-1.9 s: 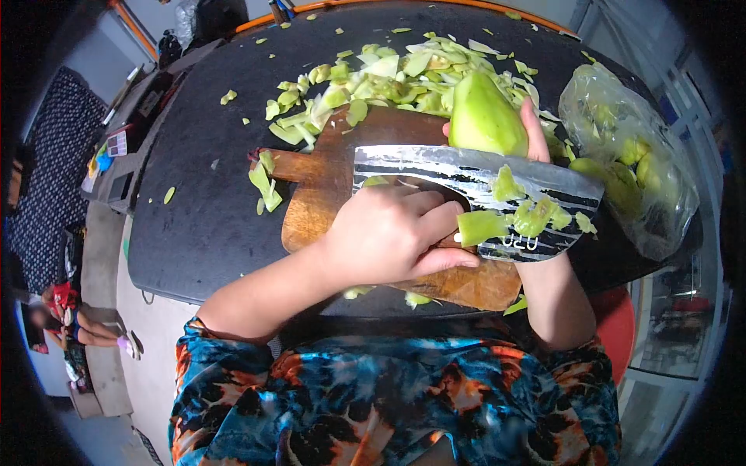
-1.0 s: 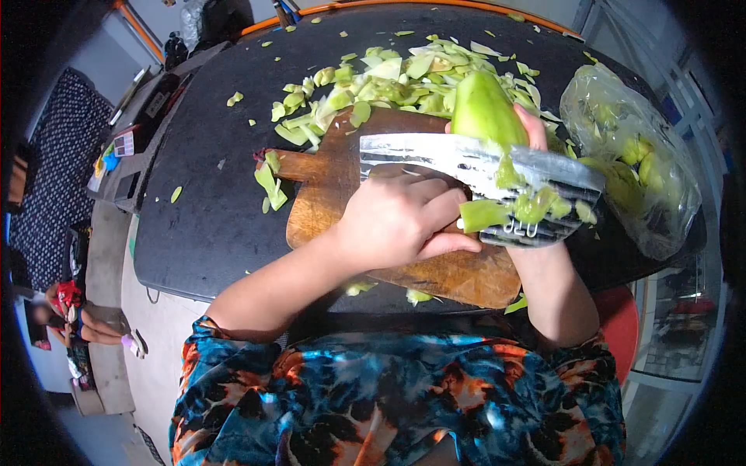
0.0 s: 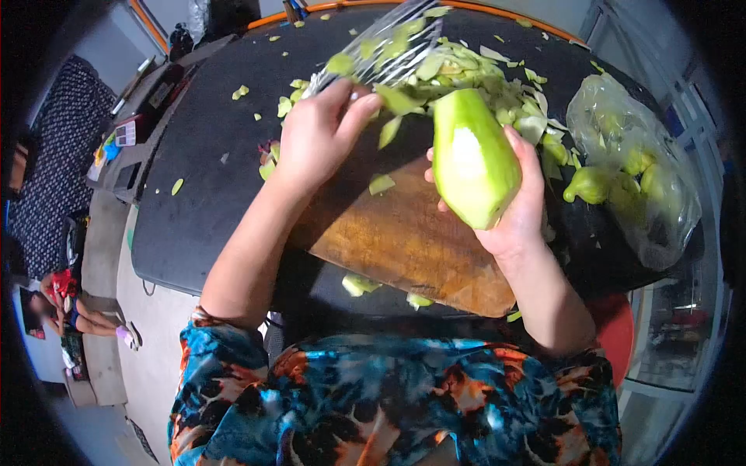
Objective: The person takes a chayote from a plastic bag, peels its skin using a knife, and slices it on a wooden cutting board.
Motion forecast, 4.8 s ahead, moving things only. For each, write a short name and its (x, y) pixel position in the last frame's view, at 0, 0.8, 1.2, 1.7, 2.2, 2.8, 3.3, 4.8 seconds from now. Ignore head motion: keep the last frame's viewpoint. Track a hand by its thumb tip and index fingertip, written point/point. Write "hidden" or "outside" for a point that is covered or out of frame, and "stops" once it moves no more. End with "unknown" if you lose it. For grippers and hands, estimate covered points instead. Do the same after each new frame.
peeled green chayote: (474, 158) (474, 157) (482, 194) (493, 116) (495, 123) (498, 131) (484, 114) (497, 120)
striped cleaver with wooden handle: (375, 56) (363, 56) (452, 129) (489, 193) (466, 150) (483, 204) (477, 178) (490, 195)
left hand: (385, 104)/(363, 108) (365, 98)/(353, 106) (435, 184)/(404, 172) (468, 264)/(432, 229) (461, 216)/(432, 185) (458, 269)/(450, 224) (466, 244)/(441, 206) (466, 261)/(441, 233)
right hand: (512, 124)/(456, 124) (511, 122)/(448, 125) (512, 129)/(464, 121) (535, 113)/(478, 107) (521, 133)/(475, 125) (531, 116)/(481, 111) (524, 118)/(484, 103) (533, 118)/(479, 112)

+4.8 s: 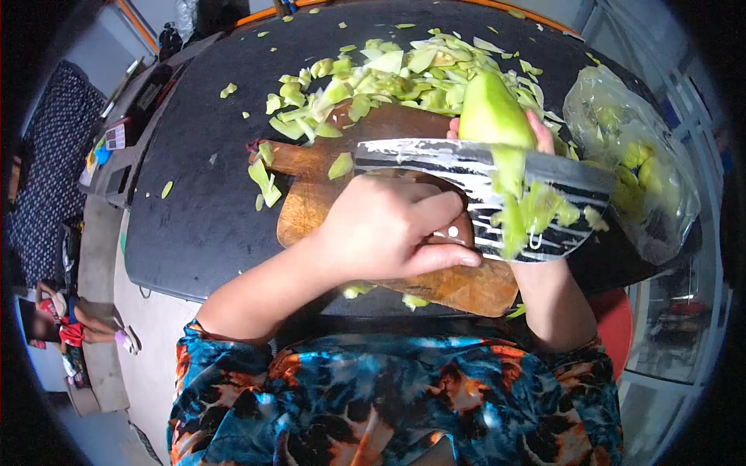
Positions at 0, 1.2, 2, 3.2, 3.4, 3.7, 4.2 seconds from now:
peeled green chayote: (494, 114) (481, 100) (517, 125) (351, 135) (367, 142) (364, 132) (342, 140)
striped cleaver with wooden handle: (487, 192) (476, 171) (432, 131) (465, 125) (497, 37) (494, 53) (352, 234)
left hand: (465, 263)/(438, 235) (462, 243)/(417, 208) (426, 140)/(407, 105) (369, 173)/(361, 103) (349, 141)/(382, 119) (348, 135)/(380, 113) (297, 113)/(367, 111)
right hand: (532, 112)/(476, 105) (526, 131)/(489, 116) (560, 111)/(503, 86) (495, 136)/(485, 119) (544, 84)/(553, 56) (485, 89)/(484, 107) (363, 301)/(394, 240)

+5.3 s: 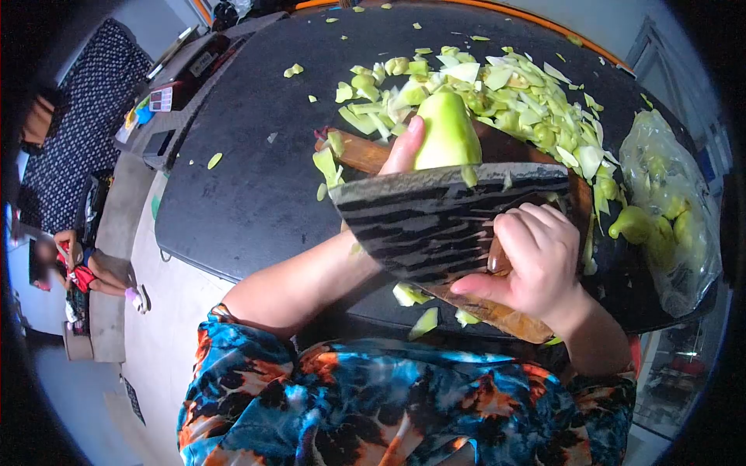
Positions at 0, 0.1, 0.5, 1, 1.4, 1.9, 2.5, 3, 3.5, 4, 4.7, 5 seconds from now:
peeled green chayote: (446, 137) (451, 130) (429, 176) (443, 138) (441, 181) (450, 136) (458, 173) (455, 126) (460, 126) (465, 205) (433, 147) (431, 151)
striped cleaver with wooden handle: (452, 221) (462, 209) (494, 164) (451, 226) (505, 153) (463, 223) (532, 137) (476, 191) (482, 196) (512, 150) (447, 247) (445, 234)
left hand: (412, 113)/(472, 137) (418, 121)/(478, 148) (402, 114)/(457, 130) (402, 113)/(465, 126) (411, 128)/(453, 137) (410, 111)/(471, 133) (427, 132)/(473, 145) (429, 150)/(463, 163) (430, 141)/(476, 162) (453, 154)/(478, 153) (393, 111)/(463, 128) (394, 112)/(461, 132)
right hand: (449, 290)/(504, 247) (461, 278)/(513, 236) (506, 234)/(541, 211) (448, 291)/(507, 259) (495, 198)/(540, 200) (459, 293)/(517, 260) (532, 182)/(563, 192) (471, 260)/(526, 231) (491, 273)/(543, 240) (501, 202)/(547, 202) (449, 314)/(494, 272) (440, 299)/(484, 266)

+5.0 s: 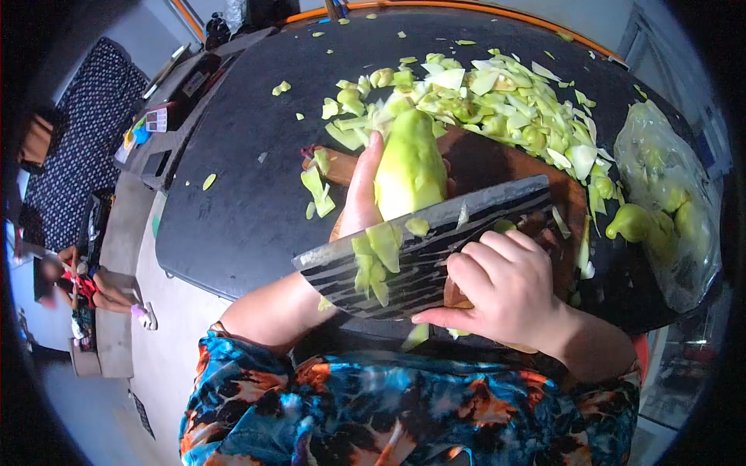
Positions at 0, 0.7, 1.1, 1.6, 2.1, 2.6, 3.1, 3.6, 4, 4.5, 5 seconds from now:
peeled green chayote: (409, 167) (413, 167) (416, 159) (408, 156) (420, 190) (421, 157) (423, 194) (429, 190) (395, 165) (402, 162) (402, 181)
striped cleaver with wooden handle: (427, 250) (431, 242) (437, 236) (430, 254) (491, 157) (434, 249) (496, 160) (502, 141) (489, 145) (436, 242) (490, 160)
left hand: (368, 130)/(440, 145) (373, 133)/(438, 144) (378, 139)/(437, 147) (361, 127)/(432, 137) (380, 146)/(430, 149) (384, 131)/(438, 147) (375, 143)/(425, 145) (390, 144)/(438, 151) (350, 137)/(410, 137) (349, 127)/(428, 132) (358, 130)/(426, 133)
right hand: (423, 315)/(467, 281) (425, 307)/(463, 269) (430, 293)/(478, 263) (435, 323)/(488, 274) (475, 202)/(523, 206) (436, 321)/(493, 280) (492, 223)/(540, 211) (484, 186)/(528, 191) (498, 201)/(536, 197) (435, 304)/(481, 269) (485, 218)/(538, 210)

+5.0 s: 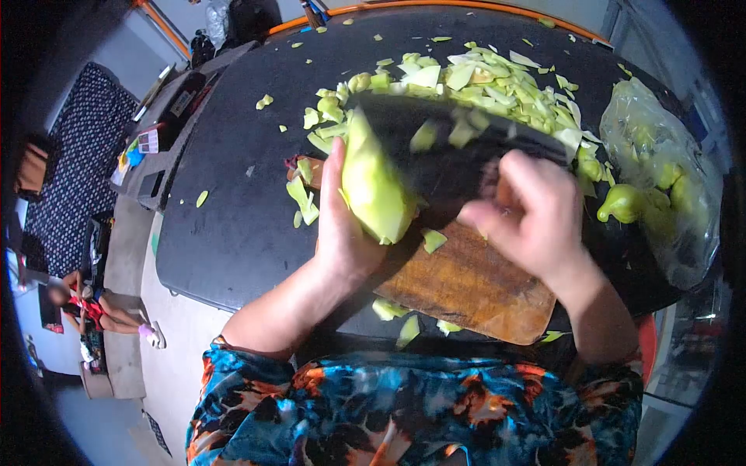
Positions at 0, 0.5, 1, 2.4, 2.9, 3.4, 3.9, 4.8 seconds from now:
peeled green chayote: (374, 183) (379, 142) (375, 173) (375, 119) (385, 122) (372, 170) (375, 164) (376, 160)
striped cleaver with wooden handle: (457, 154) (426, 207) (474, 120) (435, 183) (436, 181) (469, 131) (410, 241) (407, 238)
left hand: (327, 139)/(395, 134) (330, 142)/(400, 142) (318, 141)/(387, 136) (322, 151)/(386, 135) (341, 157)/(402, 154) (324, 154)/(383, 143) (330, 142)/(402, 140) (333, 143)/(400, 144)
right hand: (455, 212)/(513, 199) (416, 270)/(472, 237) (481, 165)/(515, 170) (439, 247)/(494, 222) (428, 243)/(481, 221) (477, 172)/(509, 179) (412, 310)/(459, 269) (411, 303)/(465, 262)

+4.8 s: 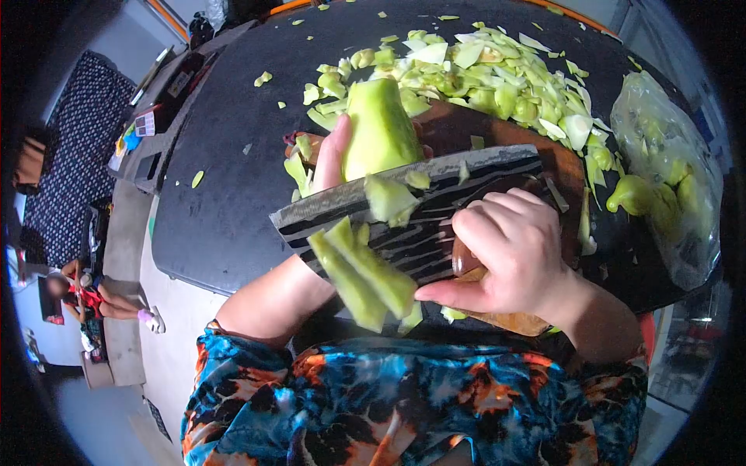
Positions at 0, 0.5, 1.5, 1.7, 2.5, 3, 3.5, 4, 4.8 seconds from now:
peeled green chayote: (381, 133) (409, 178) (382, 122) (401, 164) (405, 169) (392, 132) (412, 172) (395, 132) (388, 129)
striped cleaver with wooden handle: (414, 219) (501, 98) (429, 198) (503, 93) (555, 69) (426, 226) (540, 82) (497, 120) (518, 110)
left hand: (334, 113)/(408, 117) (360, 141)/(430, 134) (337, 113)/(411, 115) (352, 122)/(423, 121) (354, 122)/(424, 121) (345, 107)/(422, 115) (375, 126)/(432, 123) (409, 152)/(416, 119) (382, 334)/(415, 326)
right hand: (417, 291)/(476, 247) (495, 127)/(533, 144) (424, 264)/(481, 228) (489, 138)/(527, 154) (548, 84)/(572, 115) (426, 298)/(480, 252) (526, 98)/(555, 126) (486, 158)/(520, 154) (500, 137)/(532, 142)

